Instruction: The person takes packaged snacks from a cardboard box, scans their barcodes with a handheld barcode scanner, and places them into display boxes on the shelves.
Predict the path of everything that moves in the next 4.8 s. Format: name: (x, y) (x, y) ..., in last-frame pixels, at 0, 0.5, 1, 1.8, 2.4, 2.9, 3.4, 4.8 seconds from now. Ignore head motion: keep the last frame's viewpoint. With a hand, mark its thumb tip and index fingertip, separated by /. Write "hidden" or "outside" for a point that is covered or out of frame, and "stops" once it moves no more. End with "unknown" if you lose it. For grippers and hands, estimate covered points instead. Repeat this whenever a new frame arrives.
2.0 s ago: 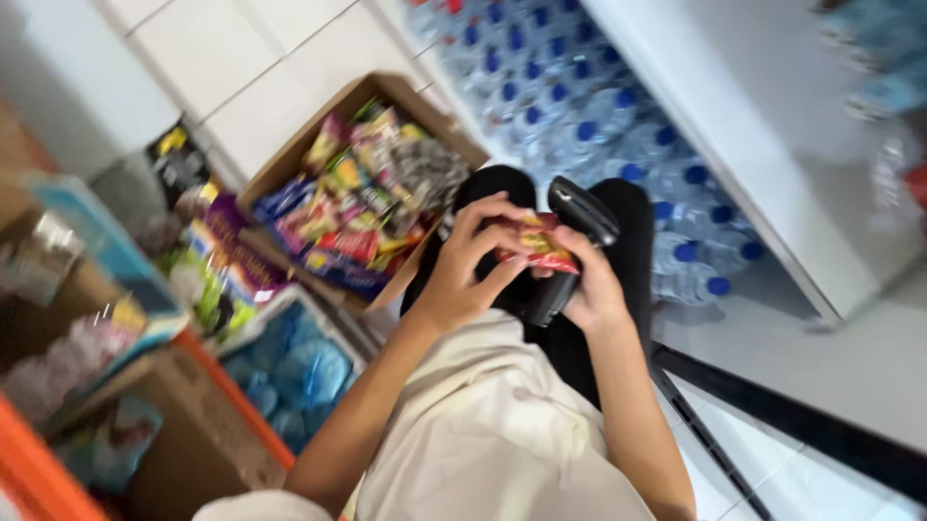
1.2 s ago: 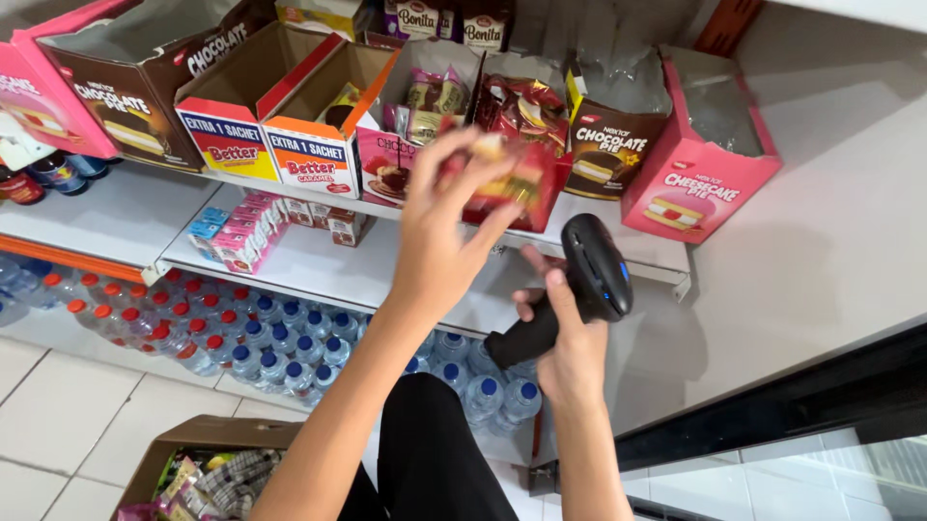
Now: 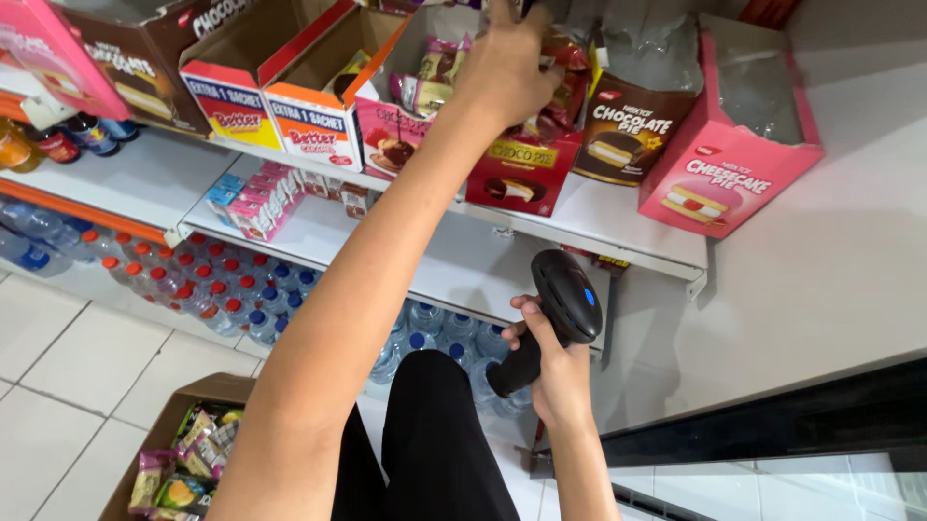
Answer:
black handheld barcode scanner: (559, 308) (482, 338) (276, 427) (282, 438) (321, 384) (451, 333) (275, 430) (252, 430)
checkered cloth: (221, 432) (221, 432) (221, 432) (241, 393) (234, 409) (354, 281) stops
pink and cream snack packet: hidden hidden (161, 432) (161, 432) (161, 432) (161, 432) (161, 432) (218, 496)
left hand: (551, 76)/(544, 23) (387, 290)/(385, 294) (221, 436)/(217, 448) (273, 394)/(248, 383) (265, 436)/(260, 412) (367, 269)/(332, 261) (232, 432)/(215, 427) (247, 494)/(192, 459)
right hand: (528, 307)/(527, 301) (452, 350)/(451, 337) (261, 442)/(264, 438) (264, 450)/(268, 443) (286, 422)/(287, 388) (426, 335)/(435, 329) (258, 450)/(264, 439) (239, 484)/(237, 459)

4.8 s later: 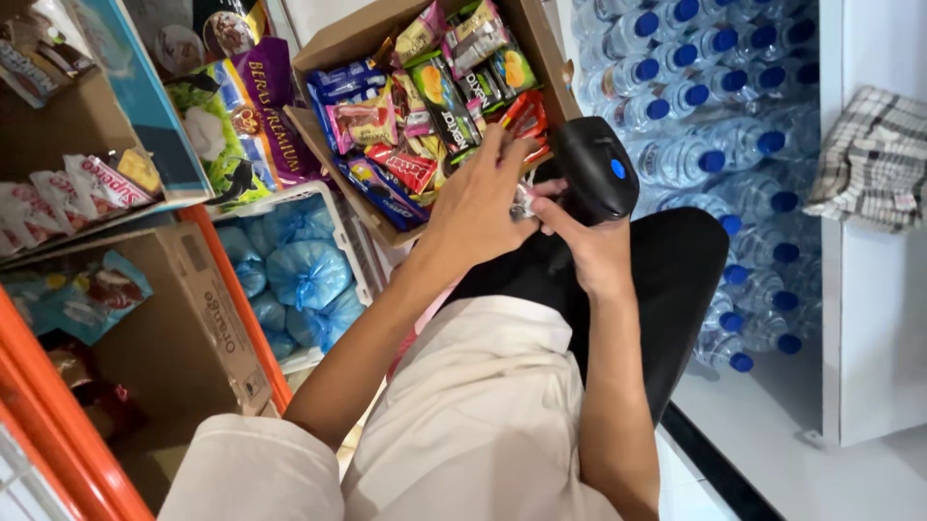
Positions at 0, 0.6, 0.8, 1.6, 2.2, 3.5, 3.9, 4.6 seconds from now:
black handheld barcode scanner: (591, 174) (671, 189) (688, 183) (627, 272) (639, 282) outside outside (618, 154)
pink and cream snack packet: (523, 201) (587, 206) (595, 222) (588, 182) (595, 184) outside outside hidden
left hand: (533, 221)/(526, 144) (581, 214)/(603, 174) (588, 225)/(599, 193) (581, 185)/(588, 162) (585, 184)/(594, 164) outside outside outside
right hand: (535, 206)/(551, 183) (608, 211)/(627, 186) (627, 207)/(643, 186) (601, 300)/(628, 275) (607, 301)/(630, 283) outside (888, 247)/(892, 229) (618, 188)/(609, 172)

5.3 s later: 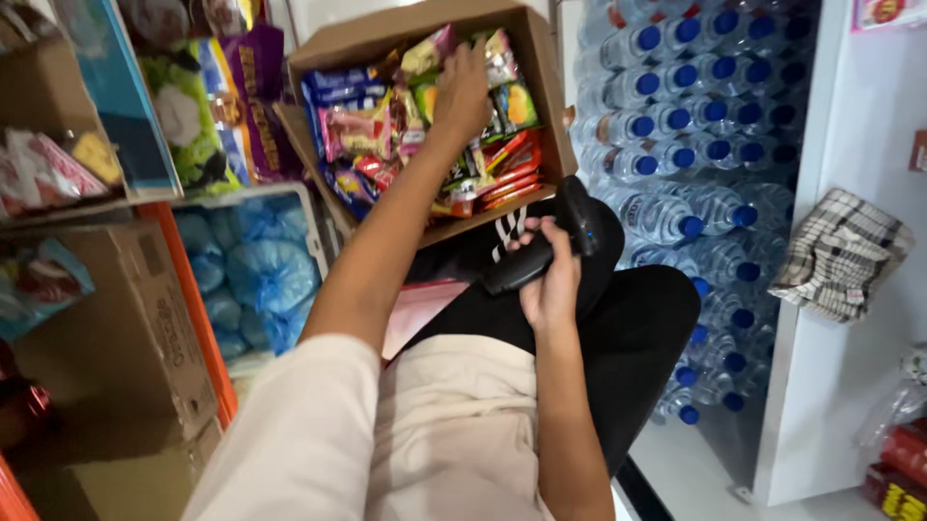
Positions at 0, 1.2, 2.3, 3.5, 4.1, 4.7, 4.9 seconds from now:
black handheld barcode scanner: (562, 232) (592, 250) (562, 323) (718, 302) outside (925, 355) (913, 255)
pink and cream snack packet: (495, 58) (524, 252) (519, 236) (654, 281) outside outside hidden
left hand: (476, 98)/(478, 41) (516, 269)/(536, 217) (512, 222)/(514, 206) (656, 324)/(703, 288) outside outside (811, 179)/(836, 190)
right hand: (546, 226)/(544, 220) (541, 254)/(551, 249) (534, 342)/(552, 324) (682, 295)/(695, 263) (918, 449)/outside (885, 331)/(897, 319) (839, 252)/(863, 229)

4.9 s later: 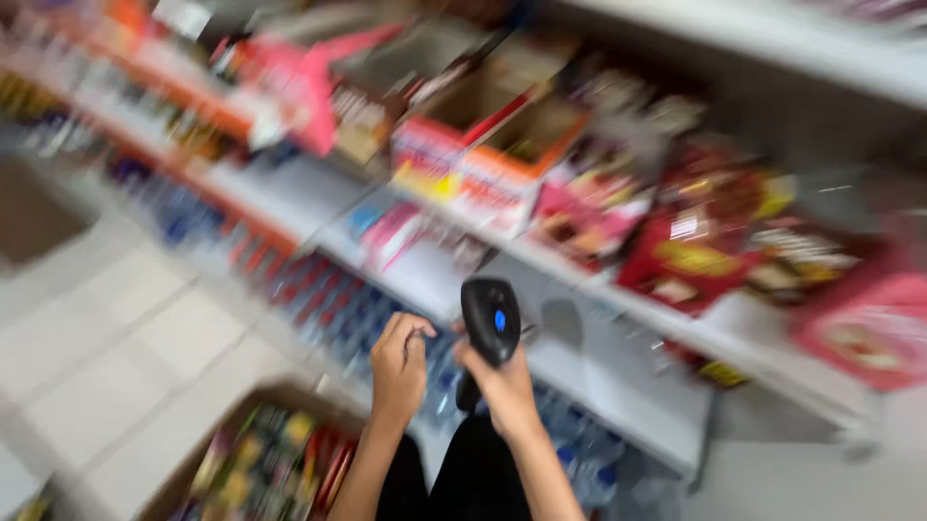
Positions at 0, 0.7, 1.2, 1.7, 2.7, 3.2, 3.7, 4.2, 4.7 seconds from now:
black handheld barcode scanner: (490, 324) (385, 485) (372, 498) (381, 472) (399, 485) (423, 489) (425, 497) (434, 495) outside
pink and cream snack packet: (196, 464) (196, 464) (221, 490) outside outside outside outside outside outside
left hand: (413, 335)/(428, 329) (262, 477)/(244, 474) (229, 502)/(234, 503) outside outside/(360, 516) (352, 514)/(346, 488) (349, 510)/(347, 501) (340, 499)/(344, 505) (346, 498)/(347, 490)
right hand: (460, 351)/(462, 332) (373, 491)/(371, 493) (360, 505)/(359, 509) (379, 509)/(363, 492) outside/(383, 505) outside/(413, 518) outside outside outside

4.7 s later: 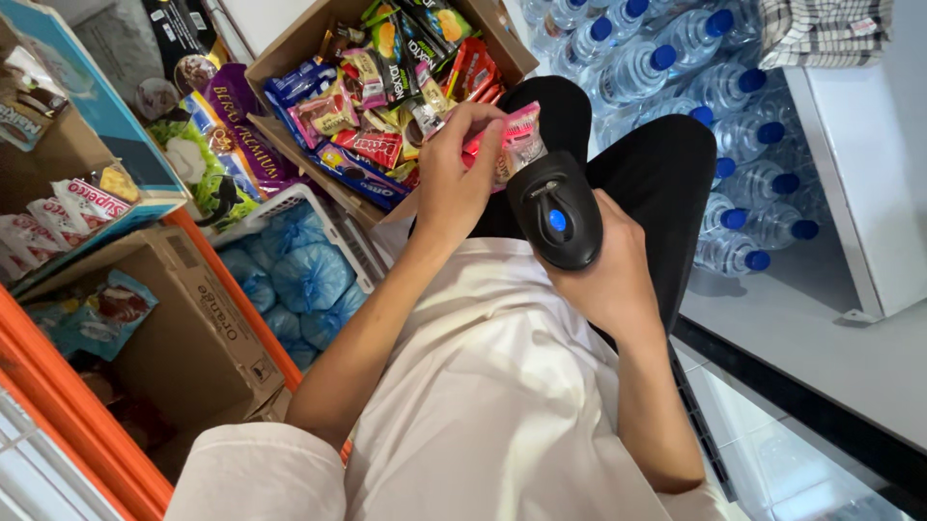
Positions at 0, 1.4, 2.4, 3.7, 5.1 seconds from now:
black handheld barcode scanner: (553, 210) (598, 111) (644, 164) (599, 179) (924, 162)
pink and cream snack packet: (508, 142) (527, 191) (531, 159) (516, 157) outside
left hand: (500, 122)/(502, 114) (515, 162)/(518, 155) (494, 145)/(514, 107) (505, 162)/(515, 119) outside
right hand: (538, 243)/(550, 207) (554, 163)/(568, 142) (593, 195)/(603, 172) (569, 214)/(592, 181) (844, 149)/(850, 150)

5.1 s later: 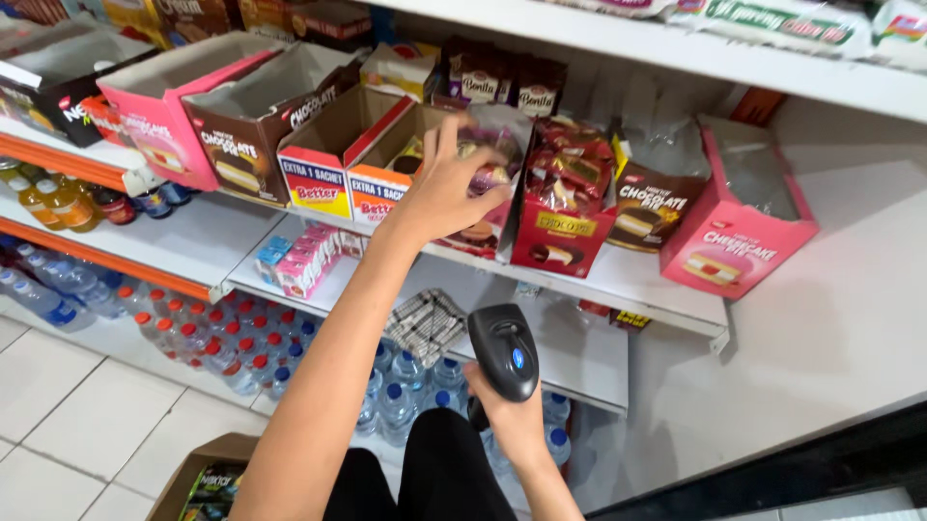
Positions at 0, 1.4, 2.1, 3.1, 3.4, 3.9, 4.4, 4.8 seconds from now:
black handheld barcode scanner: (501, 355) (315, 479) (313, 470) (291, 461) (312, 444) (336, 429) stops
pink and cream snack packet: (252, 482) (252, 482) (252, 508) outside (267, 520) (293, 511) stops
left hand: (503, 197)/(502, 162) (286, 500)/(252, 497) outside/(241, 516) outside/(235, 508) outside/(256, 497) (272, 518)/(262, 494) (282, 510)/(274, 499) (278, 513)/(281, 488)
right hand: (468, 370)/(474, 367) (313, 504)/(303, 492) (307, 494)/(299, 479) (264, 518)/(272, 502) (286, 497)/(298, 473) (309, 480)/(322, 454) (306, 478)/(315, 454) (311, 471)/(319, 450)

